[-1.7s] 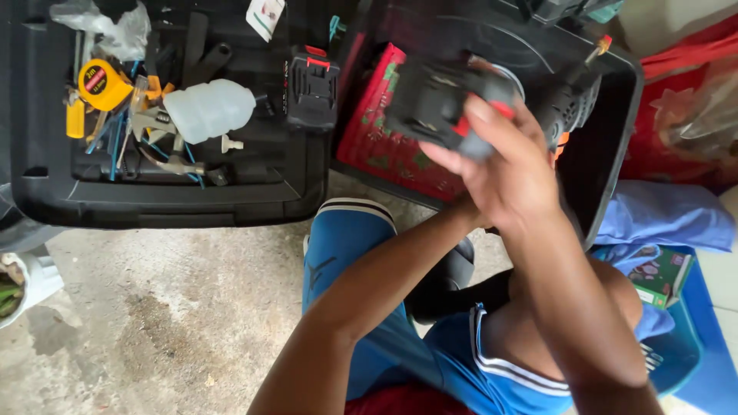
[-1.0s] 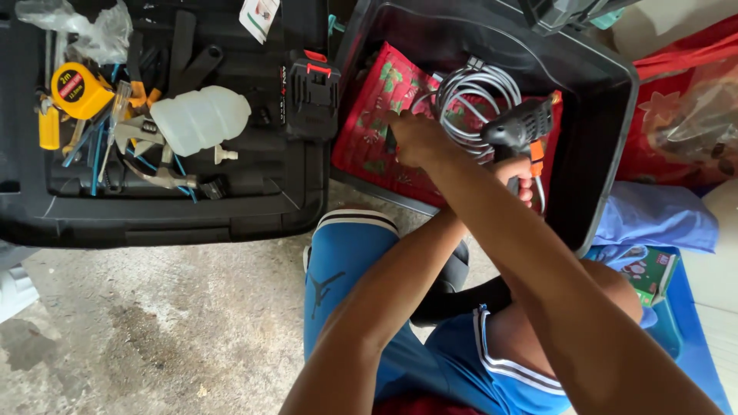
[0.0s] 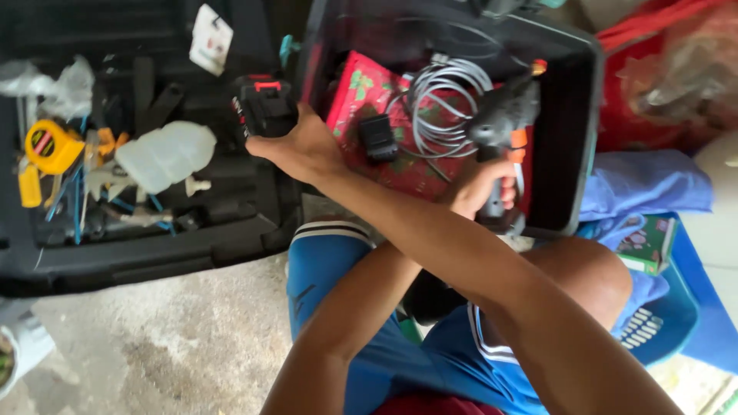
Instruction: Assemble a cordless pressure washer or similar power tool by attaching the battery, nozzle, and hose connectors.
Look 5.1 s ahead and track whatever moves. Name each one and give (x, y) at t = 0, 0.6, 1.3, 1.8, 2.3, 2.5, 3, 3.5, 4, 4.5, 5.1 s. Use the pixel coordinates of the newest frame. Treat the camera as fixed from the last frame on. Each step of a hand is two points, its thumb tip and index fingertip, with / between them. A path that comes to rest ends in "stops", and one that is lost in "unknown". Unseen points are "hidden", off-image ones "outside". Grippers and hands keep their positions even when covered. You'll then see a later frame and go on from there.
black cordless pressure washer gun with hose: (500, 121) (467, 123) (464, 122) (464, 120) (482, 122) (480, 122) (488, 129) (494, 141) (498, 139) (500, 112) (502, 123)
black battery pack with red latch: (265, 107) (668, 202) (546, 233) (589, 247) (518, 254) (519, 254) (514, 250) (523, 245) (532, 260) (484, 263) (424, 233)
left hand: (518, 164)/(514, 165) (493, 157)/(488, 155) (497, 152)/(491, 148) (496, 144)/(491, 142) (512, 162)/(505, 155) (512, 164)/(507, 151) (520, 173)/(513, 160) (532, 187)/(525, 179) (527, 191)/(513, 171) (482, 185)/(482, 170) (471, 151)/(473, 149)
right hand: (250, 144)/(271, 112) (628, 251)/(695, 200) (523, 255)/(587, 218) (580, 261)/(633, 231) (572, 221)/(530, 212) (570, 222)/(528, 215) (553, 216)/(517, 205) (583, 252)/(555, 225) (510, 265)/(549, 242) (606, 202)/(577, 173) (583, 125)/(598, 83)

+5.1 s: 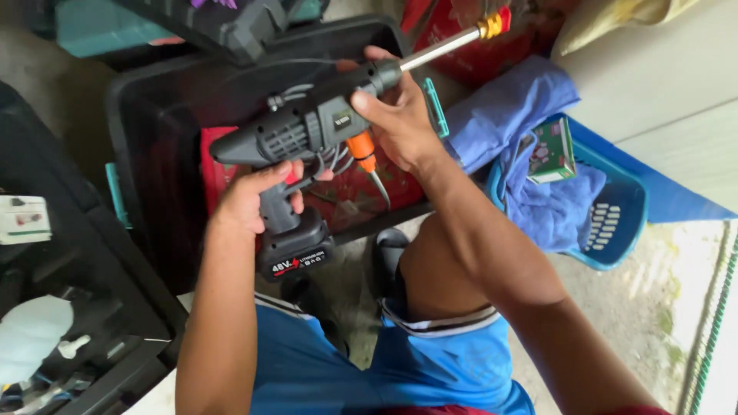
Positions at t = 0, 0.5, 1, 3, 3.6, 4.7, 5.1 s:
black cordless pressure washer gun with hose: (297, 130) (295, 130) (293, 131) (299, 147) (291, 136) (279, 129) (270, 133)
left hand: (286, 168)/(298, 161) (293, 168)/(293, 172) (293, 172)/(296, 171) (293, 186)/(300, 174) (292, 179)/(299, 173) (282, 175)/(285, 167) (280, 176)/(282, 173)
right hand: (356, 100)/(364, 51) (348, 105)/(348, 90) (344, 107)/(346, 79) (594, 56)/(526, 27) (581, 60)/(542, 35) (338, 102)/(332, 79) (328, 102)/(325, 83)

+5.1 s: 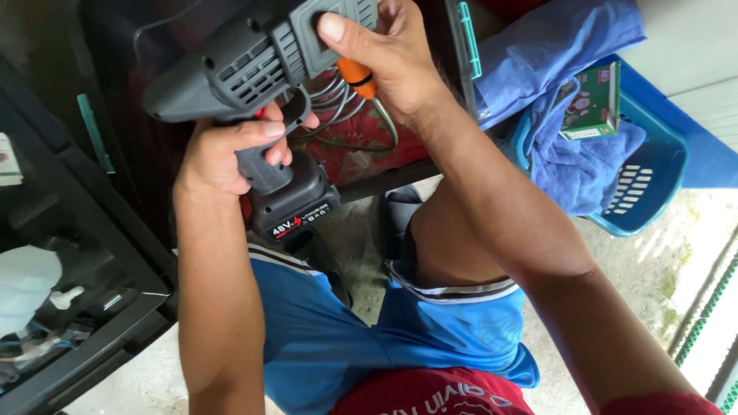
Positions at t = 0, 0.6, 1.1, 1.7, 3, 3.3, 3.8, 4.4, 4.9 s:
black cordless pressure washer gun with hose: (256, 69) (247, 49) (96, 63) (86, 75) (94, 114) (84, 119) (85, 112) (61, 107) (80, 101)
black battery pack with red latch: (295, 209) (305, 195) (306, 117) (296, 111) (280, 122) (273, 125) (272, 118) (272, 111) (281, 115)
left hand: (270, 126)/(274, 121) (268, 97)/(280, 96) (172, 82)/(175, 65) (169, 90)/(164, 84) (146, 102)/(158, 110) (154, 117)/(145, 102) (152, 114)/(142, 94) (152, 110)/(132, 87) (163, 107)/(145, 80)
right hand: (331, 28)/(328, 1) outside (316, 159)/(323, 50) (286, 175)/(291, 46) (272, 178)/(273, 80) (267, 180)/(264, 84) (263, 178)/(257, 86) (264, 166)/(256, 82) (266, 170)/(261, 86)

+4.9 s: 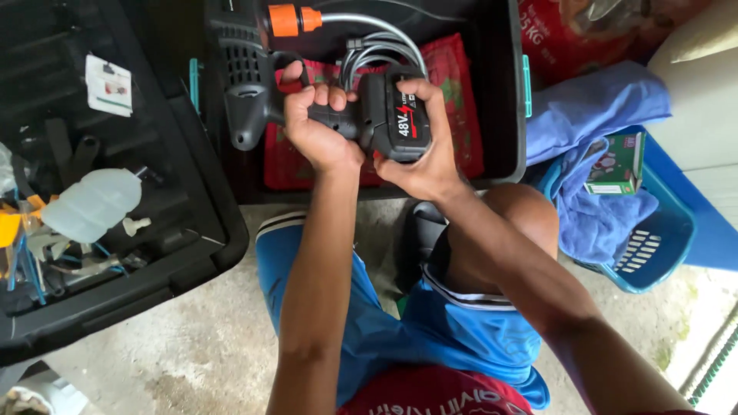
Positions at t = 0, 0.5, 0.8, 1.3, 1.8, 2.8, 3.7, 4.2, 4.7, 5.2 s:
black cordless pressure washer gun with hose: (248, 71) (257, 84) (258, 90) (266, 91) (246, 84) (250, 87) (270, 79) (245, 91) (192, 82) (257, 111)
black battery pack with red latch: (400, 115) (401, 115) (392, 119) (399, 121) (401, 112) (396, 121) (407, 133) (395, 129) (425, 192) (468, 167)
left hand: (306, 90)/(297, 67) (287, 84)/(301, 79) (283, 85)/(300, 95) (298, 85)/(313, 100) (295, 82)/(303, 84) (293, 88)/(303, 91) (308, 85)/(322, 93) (292, 95)/(297, 95) (250, 74)/(257, 81) (266, 94)/(274, 112)
right hand: (376, 158)/(400, 88) (383, 154)/(407, 86) (380, 159)/(396, 95) (380, 160)/(402, 94) (384, 153)/(400, 81) (377, 162)/(406, 69) (382, 170)/(408, 96) (377, 168)/(392, 97) (415, 235)/(434, 162) (521, 194)/(464, 114)

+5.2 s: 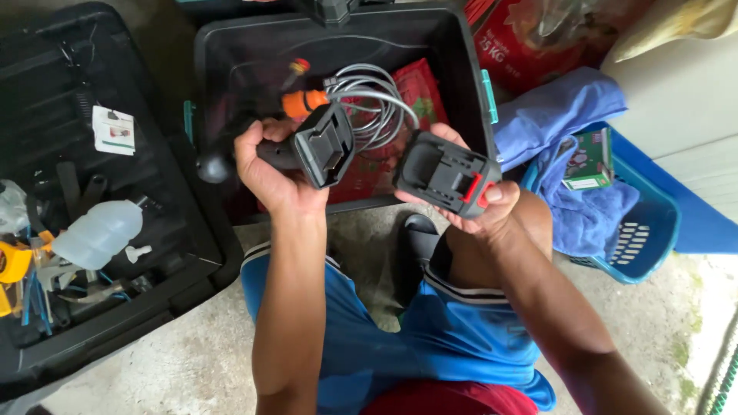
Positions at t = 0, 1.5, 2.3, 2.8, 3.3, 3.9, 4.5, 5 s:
black cordless pressure washer gun with hose: (248, 141) (304, 107) (290, 105) (284, 95) (296, 86) (298, 90) (272, 99) (271, 98)
black battery pack with red latch: (445, 174) (440, 132) (431, 147) (390, 210) (392, 213) (400, 208) (426, 131) (420, 123)
left hand: (255, 125)/(263, 140) (305, 123)/(308, 120) (309, 124)/(312, 118) (319, 121)/(317, 115) (329, 122)/(327, 117) (325, 122)/(326, 115) (296, 111)/(299, 109) (301, 108)/(302, 108)
right hand: (495, 194)/(437, 128) (509, 197)/(444, 127) (497, 204)/(444, 133) (423, 273)/(377, 180) (419, 272)/(375, 191) (434, 274)/(384, 204) (456, 136)/(463, 109) (418, 126)/(435, 102)

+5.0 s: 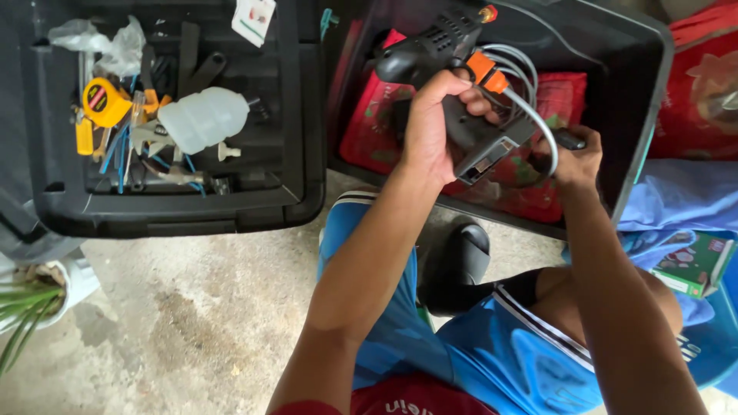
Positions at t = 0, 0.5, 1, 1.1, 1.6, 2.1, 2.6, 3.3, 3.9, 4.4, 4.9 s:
black cordless pressure washer gun with hose: (436, 55) (439, 59) (437, 64) (434, 62) (432, 72) (430, 71) (409, 84) (401, 91) (395, 92) (396, 91) (400, 86)
black battery pack with red latch: (562, 148) (530, 151) (565, 144) (568, 145) (539, 137) stops
left hand: (463, 81)/(462, 80) (465, 80)/(461, 84) (461, 81)/(457, 91) (459, 79)/(456, 90) (452, 79)/(451, 86) (460, 76)/(456, 89) (427, 73)/(434, 77) (414, 71)/(437, 77) (404, 67)/(423, 72) (403, 69)/(415, 77) (409, 68)/(422, 74)
right hand: (539, 144)/(568, 126) (505, 174)/(535, 131) (542, 151)/(568, 135) (564, 141)/(581, 132) (563, 148)/(588, 143) (607, 82)/(612, 68) (482, 141)/(497, 101) (431, 173)/(457, 87) (425, 177)/(446, 81) (444, 169)/(464, 86) (452, 168)/(479, 81)

